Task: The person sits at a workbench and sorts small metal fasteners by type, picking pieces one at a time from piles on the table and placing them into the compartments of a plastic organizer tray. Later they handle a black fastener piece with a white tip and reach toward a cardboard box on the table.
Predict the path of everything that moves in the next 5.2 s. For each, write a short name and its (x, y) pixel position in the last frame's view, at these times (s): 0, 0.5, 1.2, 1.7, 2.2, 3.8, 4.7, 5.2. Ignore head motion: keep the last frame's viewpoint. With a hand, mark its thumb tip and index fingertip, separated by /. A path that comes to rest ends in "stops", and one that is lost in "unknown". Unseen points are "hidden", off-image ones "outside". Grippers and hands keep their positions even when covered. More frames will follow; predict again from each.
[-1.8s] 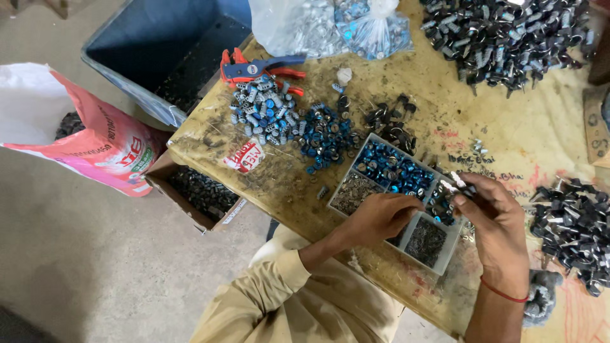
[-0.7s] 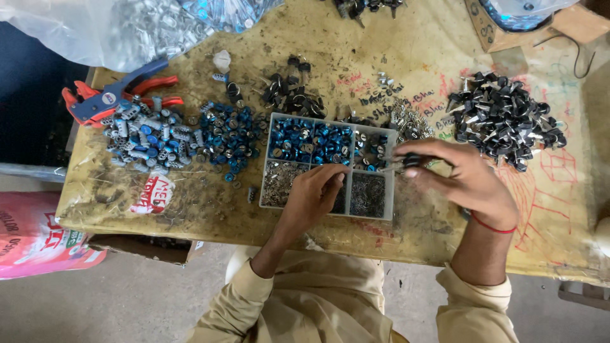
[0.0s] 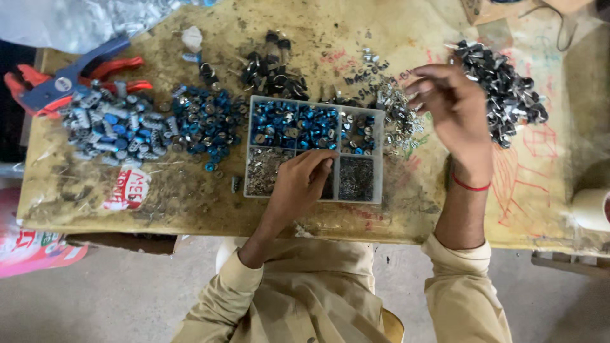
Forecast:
black-headed key pair on ring: hidden (283, 46) (296, 48) (287, 56) stops
left hand: (327, 161)/(333, 154) (328, 159)/(334, 149) (328, 155)/(332, 146) (321, 161)/(326, 153) (313, 164)/(319, 157) (323, 173)/(326, 164) (329, 176)/(332, 165) (318, 176)/(321, 170)
right hand: (424, 89)/(417, 74) (302, 65)/(296, 54) (297, 50)/(294, 26) (404, 69)/(400, 58) outside outside unknown

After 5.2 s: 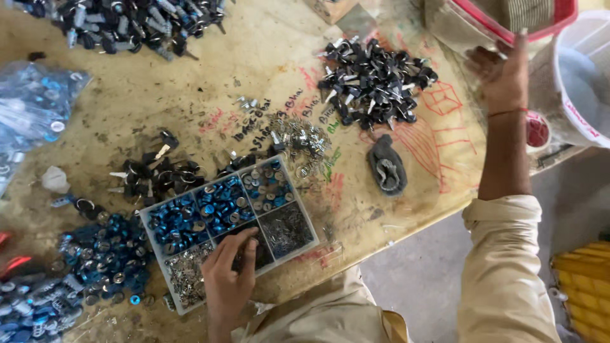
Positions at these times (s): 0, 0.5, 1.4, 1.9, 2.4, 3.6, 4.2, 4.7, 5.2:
black-headed key pair on ring: (167, 143) (167, 143) (179, 112) (240, 150) (241, 199) (355, 37) stops
clear plastic tub with red rim: (503, 21) (404, 59) stops
black-headed key pair on ring: hidden hidden hidden hidden hidden hidden (163, 115) (223, 203) (227, 220)
left hand: (252, 241)/(253, 232) (248, 236)/(248, 221) (253, 232)/(253, 219) (244, 229)/(243, 210) (216, 234)/(224, 221) (231, 232)/(238, 221) (241, 228)/(246, 220) (199, 228)/(211, 206) (223, 239)/(227, 226)
right hand: (529, 29)/(497, 36) (388, 116)/(381, 114) (168, 103)/(171, 100) (224, 146)/(213, 136) (241, 212)/(217, 198) (205, 135)/(197, 133) (156, 106)/(155, 93) (237, 193)/(221, 168) (230, 217)/(212, 183)

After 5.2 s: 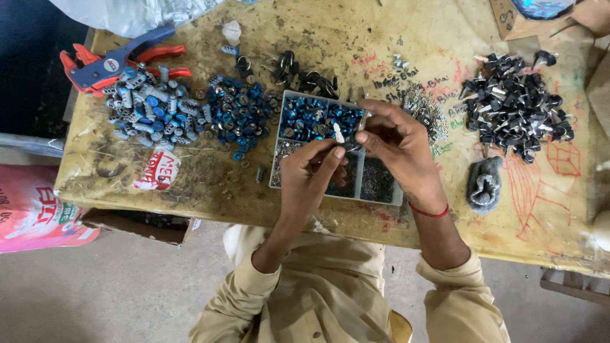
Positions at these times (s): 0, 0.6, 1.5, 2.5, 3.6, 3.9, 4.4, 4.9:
black-headed key pair on ring: hidden (286, 65) (286, 65) (293, 42) (365, 110) (378, 103) (381, 105) (396, 108)
left hand: (340, 152)/(343, 146) (345, 160)/(348, 154) (335, 153)/(343, 144) (348, 157)/(352, 149) (347, 160)/(350, 154) stops
right hand: (357, 138)/(361, 103) (361, 148)/(353, 131) (486, 93)/(484, 83) (302, 43)/(305, 30) (368, 122)/(362, 78) (387, 120)/(379, 74) (391, 113)/(382, 77) (401, 118)/(396, 83)

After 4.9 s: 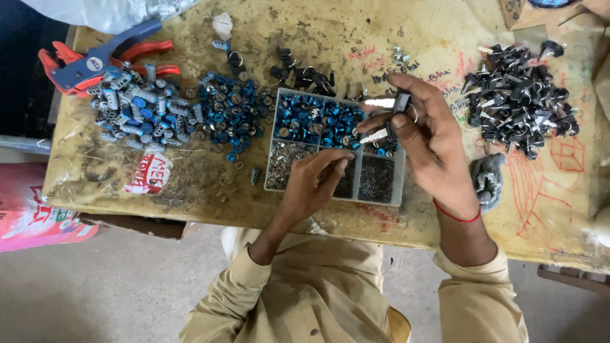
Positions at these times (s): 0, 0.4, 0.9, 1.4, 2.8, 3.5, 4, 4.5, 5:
black-headed key pair on ring: (283, 63) (283, 63) (285, 53) (331, 14) (500, 67) hidden hidden hidden hidden
black-headed key pair on ring: hidden hidden hidden hidden hidden (329, 38) (371, 28) (374, 58) (382, 72)
right hand: (400, 120)/(395, 83) (575, 92)/(600, 64) (286, 59)/(304, 47) (330, 7)/(333, 4) (491, 67)/(500, 50) (327, 34)/(332, 29) (385, 10)/(382, 11) (384, 44)/(380, 15) (380, 82)/(371, 51)

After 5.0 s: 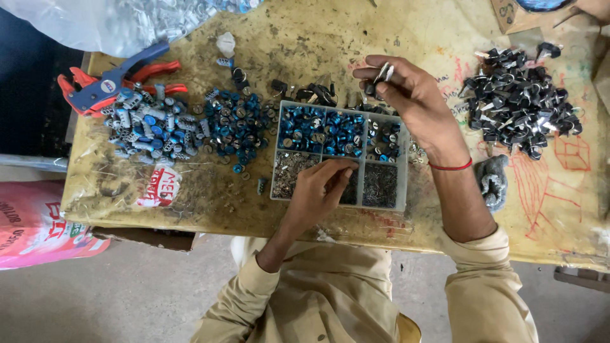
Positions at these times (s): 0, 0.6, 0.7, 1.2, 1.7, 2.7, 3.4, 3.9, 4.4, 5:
black-headed key pair on ring: (379, 81) (444, 82) (511, 69) hidden hidden hidden hidden hidden hidden hidden
black-headed key pair on ring: (279, 87) (279, 87) (279, 87) (279, 87) (285, 79) (372, 47) (360, 141) (358, 155) (360, 161) hidden
left hand: (349, 171)/(354, 163) (349, 173)/(352, 166) (349, 174)/(353, 167) (350, 171)/(353, 163) (352, 173)/(356, 162) (352, 174)/(356, 164) (343, 153)/(346, 148) (339, 162)/(340, 152) (345, 165)/(344, 158) (347, 178)/(354, 169)
right hand: (378, 91)/(367, 62) (433, 87)/(428, 71) (516, 76)/(518, 58) (302, 80)/(305, 75) (285, 82)/(290, 75) (397, 42)/(383, 24) (370, 146)/(374, 125) (366, 158)/(358, 139) (366, 171)/(354, 146) (430, 113)/(428, 94)

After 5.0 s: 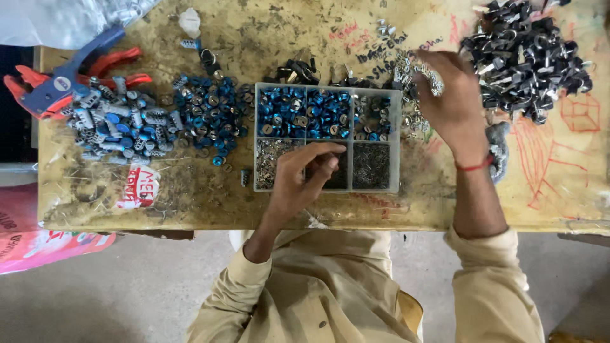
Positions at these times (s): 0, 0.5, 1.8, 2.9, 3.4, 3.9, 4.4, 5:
black-headed key pair on ring: (294, 71) (298, 59) (370, 35) hidden hidden hidden hidden hidden
black-headed key pair on ring: hidden hidden (292, 68) (292, 68) (289, 56) (353, 5) (403, 26) hidden
left hand: (334, 160)/(340, 149) (343, 164)/(347, 152) (343, 164)/(348, 153) (347, 167)/(352, 156) (348, 160)/(350, 149) (349, 165)/(353, 154) (344, 165)/(350, 154) (343, 166)/(348, 155)
right hand: (422, 80)/(419, 58) (301, 51)/(306, 43) (393, 16)/(390, 12) (565, 24)/outside (299, 57)/(294, 37) outside (413, 24)/(408, 1) (544, 30)/outside

